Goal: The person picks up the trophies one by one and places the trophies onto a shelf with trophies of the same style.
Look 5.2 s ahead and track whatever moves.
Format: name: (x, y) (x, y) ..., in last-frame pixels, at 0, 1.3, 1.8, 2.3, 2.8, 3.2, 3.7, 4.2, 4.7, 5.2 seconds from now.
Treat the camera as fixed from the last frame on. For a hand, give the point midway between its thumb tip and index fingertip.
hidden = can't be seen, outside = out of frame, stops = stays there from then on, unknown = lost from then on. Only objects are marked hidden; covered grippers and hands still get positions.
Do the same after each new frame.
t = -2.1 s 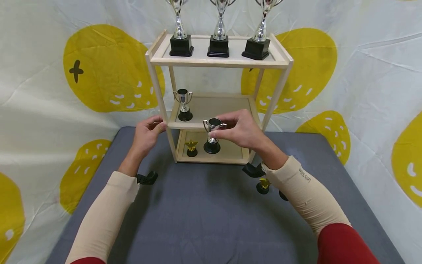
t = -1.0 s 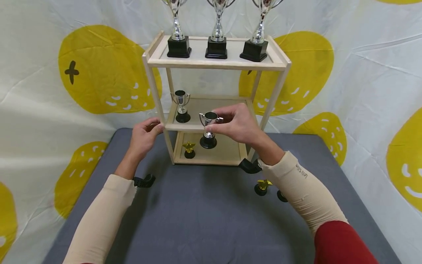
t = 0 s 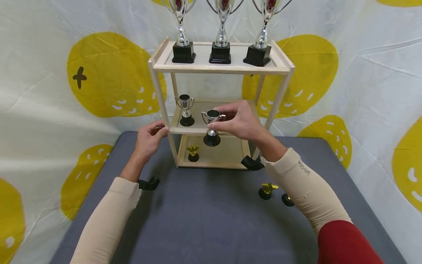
small silver cup trophy: (212, 128) (212, 118) (212, 115) (212, 113) (211, 111) stops
right hand: (213, 122) (213, 112) (213, 108) (212, 105) (212, 103) (212, 101) stops

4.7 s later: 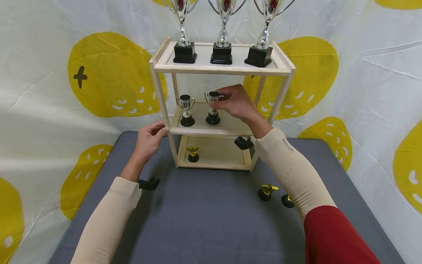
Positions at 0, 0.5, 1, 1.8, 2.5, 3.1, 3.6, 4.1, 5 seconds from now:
right hand: (214, 100) (214, 100) (213, 100) (213, 103) (218, 103) (227, 108) (231, 112) (236, 117) (246, 128)

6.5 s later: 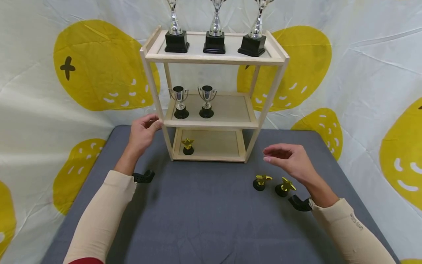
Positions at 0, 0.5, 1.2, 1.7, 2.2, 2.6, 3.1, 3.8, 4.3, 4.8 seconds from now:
right hand: (270, 156) (279, 167) (295, 178) (294, 182) (289, 186) (288, 187) (288, 186) (285, 186) (287, 186) (289, 187)

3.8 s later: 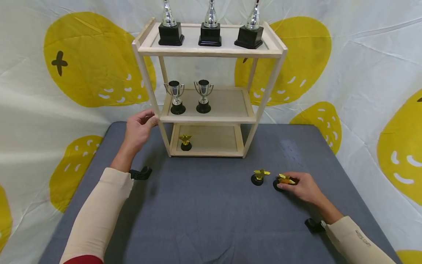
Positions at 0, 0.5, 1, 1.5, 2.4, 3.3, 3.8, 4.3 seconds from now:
small gold star trophy: (282, 182) (282, 182) (282, 182) (285, 178) (286, 169) (279, 164) (274, 161) (267, 159)
right hand: (284, 182) (285, 182) (288, 183) (290, 178) (291, 170) (284, 164) (279, 161) (273, 159)

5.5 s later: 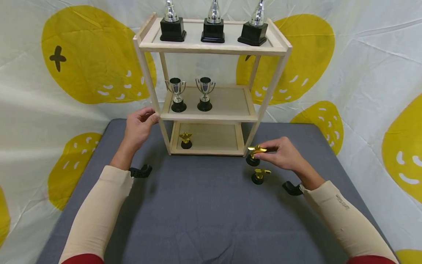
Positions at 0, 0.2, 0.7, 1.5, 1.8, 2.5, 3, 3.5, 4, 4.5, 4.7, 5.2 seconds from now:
small gold star trophy: (255, 155) (252, 155) (247, 153) (235, 151) (232, 149) (224, 146) (219, 143) (213, 142) (210, 139) (206, 138) stops
right hand: (260, 156) (257, 155) (251, 154) (239, 151) (236, 150) (228, 145) (222, 143) (216, 141) (212, 139) (208, 137) (208, 136) (205, 135)

